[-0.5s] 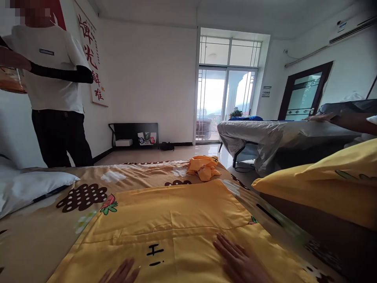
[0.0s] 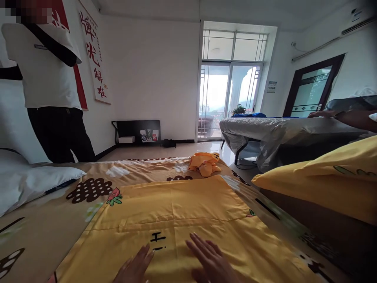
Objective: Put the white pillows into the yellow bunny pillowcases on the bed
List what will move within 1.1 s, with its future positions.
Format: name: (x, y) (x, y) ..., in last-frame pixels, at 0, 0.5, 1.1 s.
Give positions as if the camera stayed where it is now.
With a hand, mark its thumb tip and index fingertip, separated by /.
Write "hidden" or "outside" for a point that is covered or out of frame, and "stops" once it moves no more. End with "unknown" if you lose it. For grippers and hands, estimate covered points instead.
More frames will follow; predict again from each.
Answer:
right hand: (194, 273)/(186, 245) (178, 242)/(173, 236) (173, 237)/(170, 228)

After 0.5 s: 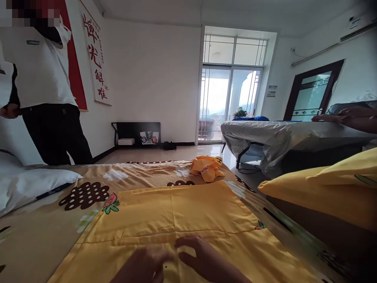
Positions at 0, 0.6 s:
left hand: (158, 268)/(168, 256) (175, 235)/(176, 217)
right hand: (181, 259)/(175, 251) (174, 251)/(171, 240)

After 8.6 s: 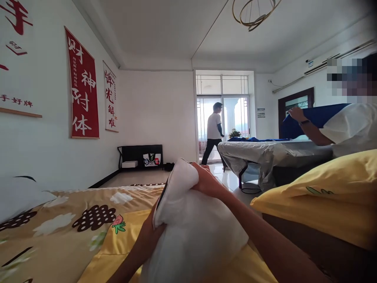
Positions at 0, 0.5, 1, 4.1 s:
yellow bunny pillowcase: (121, 252) (121, 252) (156, 246) (125, 274)
white pillow with dark trim: (191, 228) (200, 217) (203, 210) (196, 234)
right hand: (189, 187)/(187, 172) (188, 219)/(185, 199) (199, 200)/(195, 189) (175, 276)/(164, 269)

